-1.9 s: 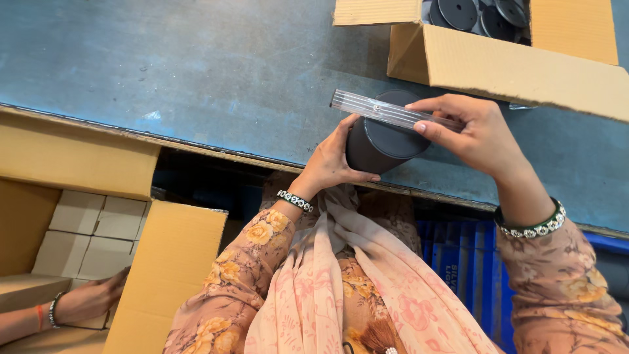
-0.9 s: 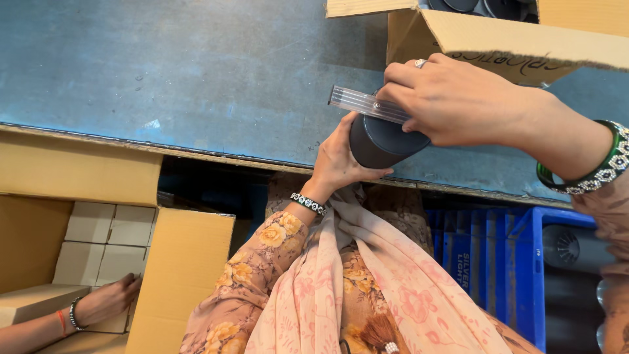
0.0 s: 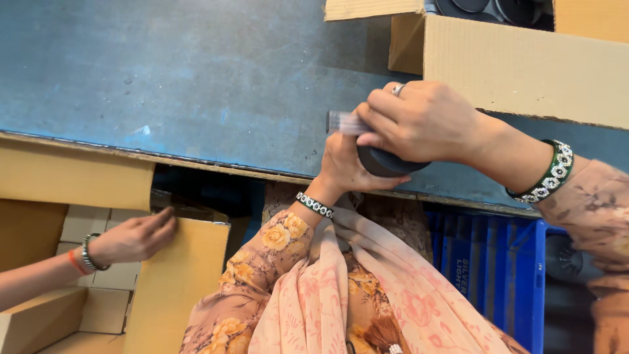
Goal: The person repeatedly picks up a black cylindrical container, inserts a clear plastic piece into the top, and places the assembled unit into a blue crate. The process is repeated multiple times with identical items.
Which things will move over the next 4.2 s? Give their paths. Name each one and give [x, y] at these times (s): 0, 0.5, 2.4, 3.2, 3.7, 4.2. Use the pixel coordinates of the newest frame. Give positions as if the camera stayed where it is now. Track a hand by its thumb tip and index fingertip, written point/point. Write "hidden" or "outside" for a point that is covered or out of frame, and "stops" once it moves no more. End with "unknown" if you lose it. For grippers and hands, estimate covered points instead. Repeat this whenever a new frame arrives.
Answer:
black cylindrical container: [388, 157] [390, 149] [387, 139] [390, 138] [379, 140] [387, 131]
silver ribbed bar tool: [378, 125] [387, 142] hidden hidden [393, 115] [409, 112]
left hand: [405, 178]/[377, 120] [401, 181]/[381, 101] [393, 172]/[374, 107] [393, 169]/[366, 104] [394, 166]/[363, 106] [395, 163]/[365, 102]
right hand: [361, 143]/[372, 118] [386, 155]/[370, 123] unknown

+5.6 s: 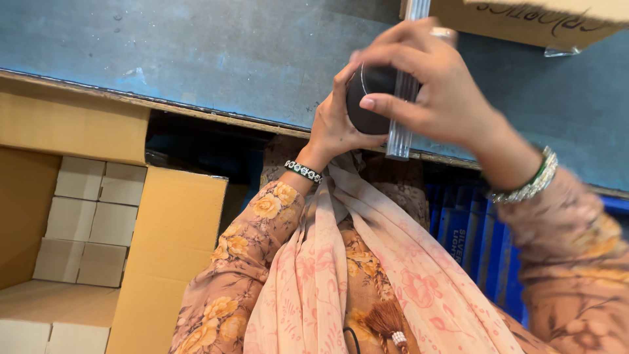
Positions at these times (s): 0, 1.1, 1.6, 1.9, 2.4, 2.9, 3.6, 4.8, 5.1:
black cylindrical container: [374, 103] [369, 108] [375, 119] [383, 124] [376, 106] [368, 109] [366, 110] [363, 105] [368, 100]
silver ribbed bar tool: [407, 81] [382, 55] [370, 80] [375, 95] [379, 85] [406, 91] [389, 66] [397, 79] [405, 71]
round black lid: [385, 88] [384, 92] [396, 108] [399, 113] [387, 89] [382, 96] [375, 91] [375, 86] [381, 82]
left hand: [389, 134]/[358, 60] [390, 139]/[351, 64] [390, 144]/[360, 75] [387, 144]/[362, 73] [383, 142]/[358, 62] [374, 150]/[361, 69] [381, 138]/[343, 67] stops
right hand: [365, 109]/[362, 72] [370, 84]/[384, 15] [376, 104]/[360, 64] [377, 118]/[338, 80] [423, 89]/[386, 71] [380, 113]/[422, 37] [405, 94]/[362, 32] [386, 106]/[401, 43] [414, 80]/[380, 64]

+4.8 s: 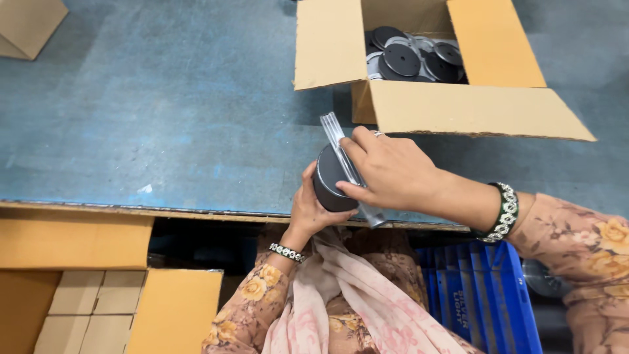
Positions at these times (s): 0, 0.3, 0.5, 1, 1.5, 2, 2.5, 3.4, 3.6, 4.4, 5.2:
black cylindrical container: [335, 187] [338, 182] [338, 182] [338, 189] [340, 181] [342, 181] [346, 182] [337, 184] [340, 184] [346, 177] [351, 183]
silver ribbed bar tool: [351, 169] [353, 164] [351, 164] [332, 159] [352, 167] [383, 159] [411, 194] [428, 167] stops
round black lid: [342, 171] [346, 167] [346, 166] [345, 172] [350, 164] [349, 164] [351, 168] [340, 165] [343, 161] [407, 27] [411, 45]
right hand: [347, 189]/[349, 144] [362, 169]/[334, 163] [343, 187]/[351, 137] [363, 177]/[325, 159] [363, 170]/[344, 162] [392, 157]/[376, 141] [409, 194]/[409, 173] [338, 200]/[344, 168] [346, 190]/[351, 166] [448, 27]/[447, 16] [427, 206]/[404, 199]

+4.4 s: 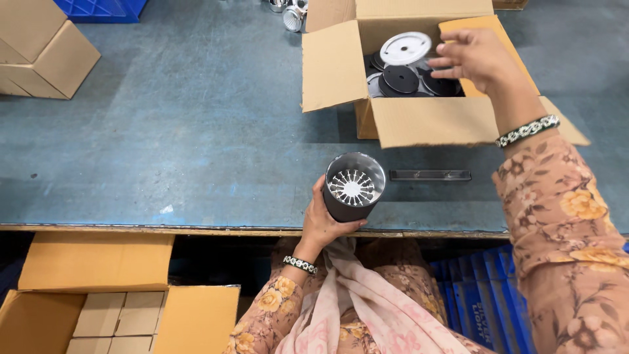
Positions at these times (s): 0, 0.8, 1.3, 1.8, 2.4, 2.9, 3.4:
black cylindrical container: [353, 189] [358, 193] [445, 225] outside [621, 326] [606, 326] [604, 285]
round black lid: [405, 48] [410, 64] [410, 64] [410, 64] [410, 64] [410, 64] hidden
left hand: [364, 223]/[325, 174] [368, 229]/[331, 174] [413, 217]/[455, 213] [423, 223]/[418, 187] [422, 226]/[419, 196] [428, 228]/[430, 200] [423, 230]/[421, 207]
right hand: [440, 47]/[439, 37] [432, 213]/[410, 208] [479, 230]/[437, 218] outside [607, 323]/outside [578, 319]/outside [595, 283]/outside

